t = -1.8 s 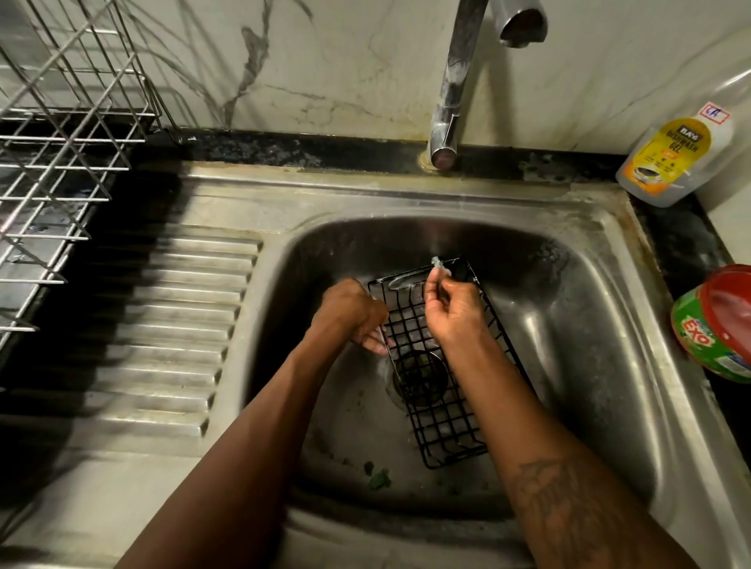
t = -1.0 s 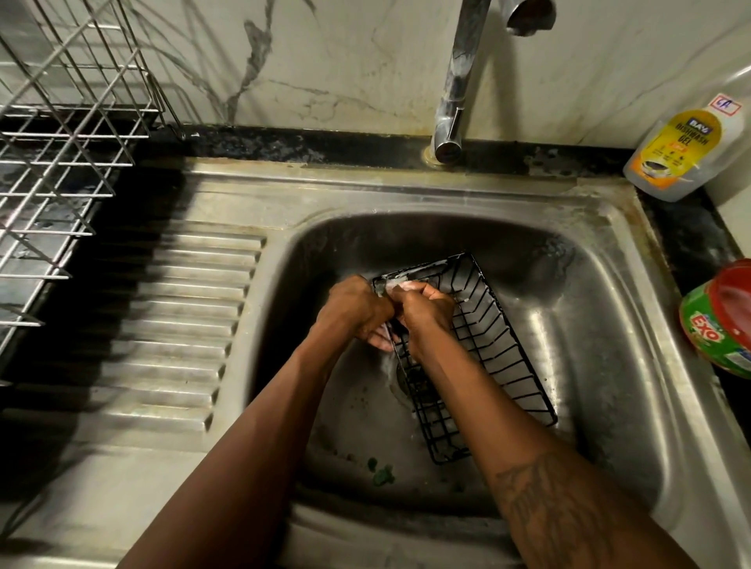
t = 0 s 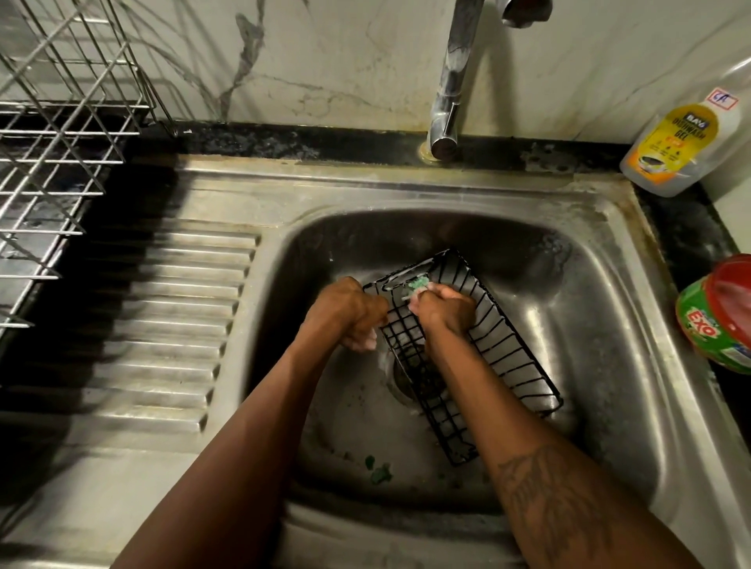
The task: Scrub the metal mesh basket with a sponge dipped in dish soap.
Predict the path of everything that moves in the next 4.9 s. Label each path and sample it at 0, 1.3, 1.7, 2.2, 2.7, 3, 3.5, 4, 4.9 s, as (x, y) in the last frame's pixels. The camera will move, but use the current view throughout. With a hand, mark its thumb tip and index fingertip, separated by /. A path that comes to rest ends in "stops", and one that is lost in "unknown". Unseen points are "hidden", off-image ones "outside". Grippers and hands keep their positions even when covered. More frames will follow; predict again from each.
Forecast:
black wire mesh basket: (472, 352) (468, 326) (477, 328) (469, 322) (461, 320) (463, 325) (464, 318) (457, 313) (448, 320)
small green sponge piece: (419, 285) (379, 274) (418, 299) (400, 313) (387, 314) (380, 365) (398, 364) (406, 362) (416, 311)
left hand: (383, 318)/(376, 332) (378, 307)/(375, 316) (376, 338)/(377, 335) (367, 331)/(369, 332) (361, 328)/(368, 331) (368, 328)/(370, 332) (370, 328)/(368, 327) (363, 317)/(362, 323) (362, 311)/(364, 325)
right hand: (418, 295)/(424, 285) (374, 275)/(377, 268) (425, 304)/(422, 306) (401, 313)/(396, 321) (390, 316)/(384, 325) (390, 353)/(384, 355) (405, 359)/(395, 359) (418, 360)/(406, 362) (430, 310)/(418, 309)

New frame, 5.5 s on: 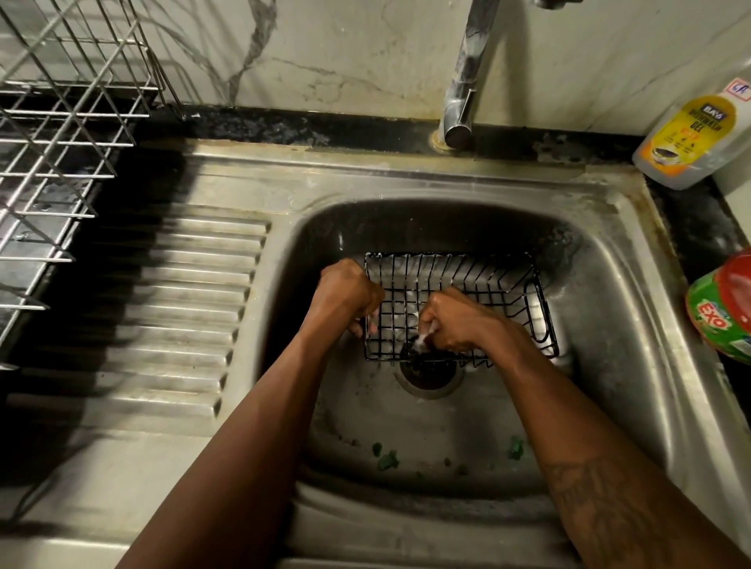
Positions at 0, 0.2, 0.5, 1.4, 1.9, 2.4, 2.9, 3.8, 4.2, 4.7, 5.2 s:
black wire mesh basket: (458, 305) (452, 311) (457, 304) (473, 314) (456, 314) (456, 312) (438, 302) (430, 310) stops
small green sponge piece: (422, 341) (439, 291) (437, 349) (413, 294) (442, 294) (468, 295) (457, 299) (428, 337) (439, 358) hidden hidden
left hand: (367, 301)/(374, 317) (368, 301)/(376, 319) (371, 300)/(374, 315) (374, 324)/(375, 326) (371, 317)/(371, 321) (372, 316)/(372, 321) (356, 282)/(361, 299) (354, 266)/(364, 266) stops
right hand: (429, 333)/(422, 328) (442, 297)/(436, 296) (446, 350)/(440, 349) (422, 297)/(414, 301) (492, 295)/(493, 287) (485, 296)/(484, 293) (464, 303)/(468, 301) (440, 325)/(436, 329) (453, 353)/(440, 356) (458, 364)/(449, 364) (465, 361)/(456, 361)

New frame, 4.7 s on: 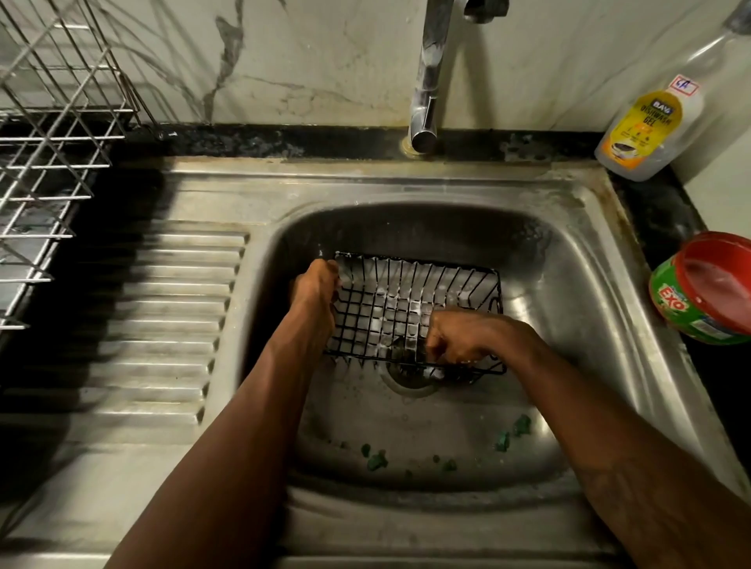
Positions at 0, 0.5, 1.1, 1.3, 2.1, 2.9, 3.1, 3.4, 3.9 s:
black wire mesh basket: (413, 312) (414, 313) (416, 318) (416, 316) (415, 308) (444, 309) (452, 315) stops
small green sponge piece: hidden hidden (450, 323) hidden hidden hidden hidden hidden (406, 291)
left hand: (334, 272)/(344, 268) (337, 273)/(345, 269) (338, 272)/(346, 273) (336, 272)/(345, 272) (335, 277)/(345, 273) (359, 277)/(369, 284) (366, 279)/(376, 284) (370, 280)/(377, 293) (361, 280)/(372, 289)
right hand: (442, 362)/(433, 362) (449, 358)/(440, 358) (464, 312)/(455, 307) (472, 322)/(461, 317) (464, 339)/(452, 330) (388, 349)/(382, 342) (376, 339)/(376, 336) (387, 284)/(386, 305) (429, 291)/(424, 294)

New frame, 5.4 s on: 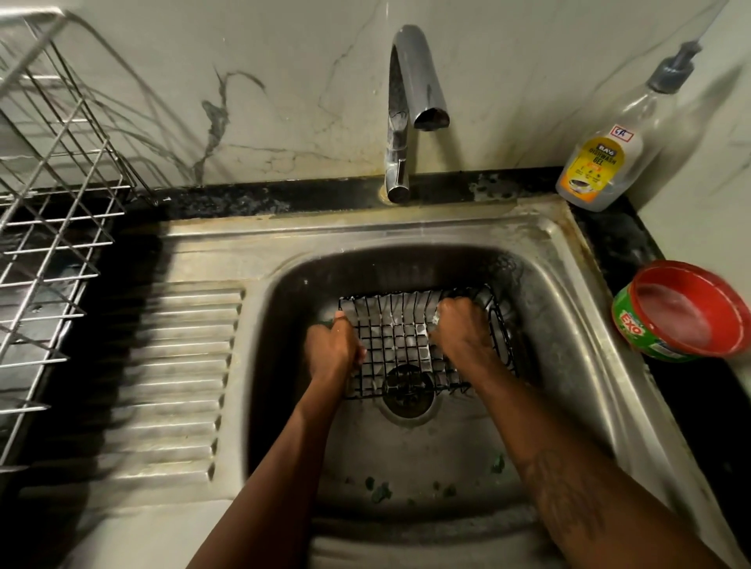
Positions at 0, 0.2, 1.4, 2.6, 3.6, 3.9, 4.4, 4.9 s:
black wire mesh basket: (425, 343) (421, 338) (428, 334) (419, 333) (412, 326) (417, 328) (422, 329) (435, 326)
small green sponge piece: (435, 318) (430, 324) (426, 271) (669, 283) (412, 278) (465, 277) (493, 280) (351, 308)
left hand: (339, 315)/(357, 338) (337, 319)/(354, 337) (392, 272)/(394, 276) (540, 282)/(543, 287) (340, 307)/(342, 314) (342, 310)/(342, 318) (348, 311)/(346, 322) (332, 314)/(340, 319)
right hand: (444, 324)/(443, 320) (435, 334)/(432, 318) (409, 281)/(420, 269) (671, 283)/(684, 281) (417, 285)/(409, 288) (460, 294)/(457, 275) (506, 296)/(502, 278) (377, 322)/(357, 323)

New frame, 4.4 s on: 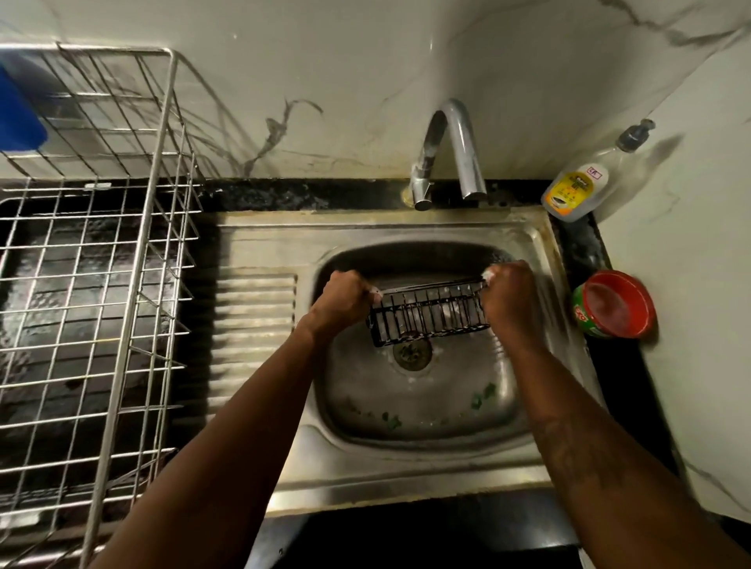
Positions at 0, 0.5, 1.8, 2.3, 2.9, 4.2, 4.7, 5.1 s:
small green sponge piece: (488, 276) (382, 294) (405, 296) (426, 293) (440, 299) (470, 301) (483, 302) (497, 278)
left hand: (378, 295)/(375, 303) (365, 296)/(370, 300) (367, 297)/(370, 298) (377, 292)/(376, 297) (410, 289)/(413, 291) stops
right hand: (496, 288)/(494, 274) (402, 306)/(387, 305) (423, 299)/(404, 298) (443, 297)/(426, 289) (460, 317)/(439, 302) (493, 305)/(473, 297) (503, 311)/(485, 304) (509, 281)/(494, 275)

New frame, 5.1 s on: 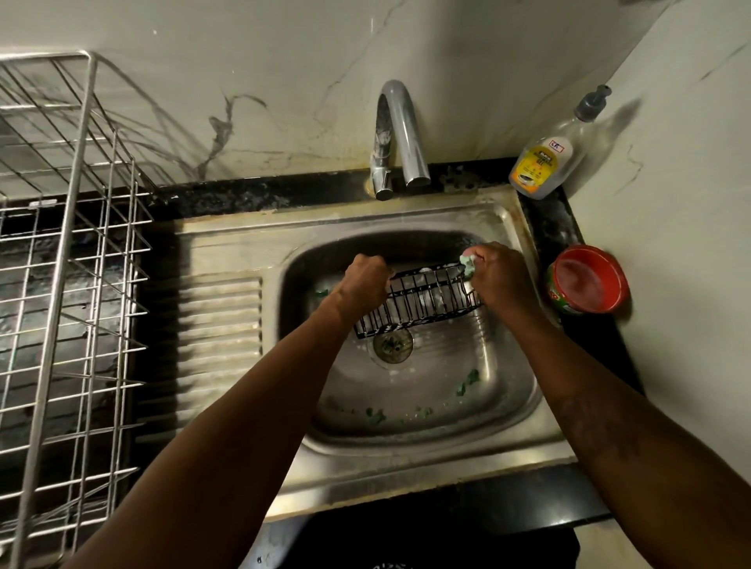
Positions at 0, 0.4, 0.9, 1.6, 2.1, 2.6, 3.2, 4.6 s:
black wire mesh basket: (420, 299) (422, 303) (411, 305) (404, 300) (395, 295) (394, 291) (398, 289) (398, 277)
small green sponge piece: (468, 263) (482, 280) (450, 249) (407, 250) (371, 268) (390, 265) (422, 244) (404, 280)
left hand: (382, 279)/(387, 283) (385, 282)/(390, 290) (432, 253)/(443, 258) (396, 259)/(400, 270) (366, 253)/(369, 265) (363, 262)/(371, 266) (368, 259)/(373, 271) (371, 245)/(370, 258)
right hand: (480, 265)/(466, 259) (494, 281)/(485, 269) (455, 252)/(447, 238) (406, 253)/(403, 237) (383, 267)/(367, 260) (407, 266)/(394, 256) (435, 249)/(420, 236) (417, 285)/(404, 273)

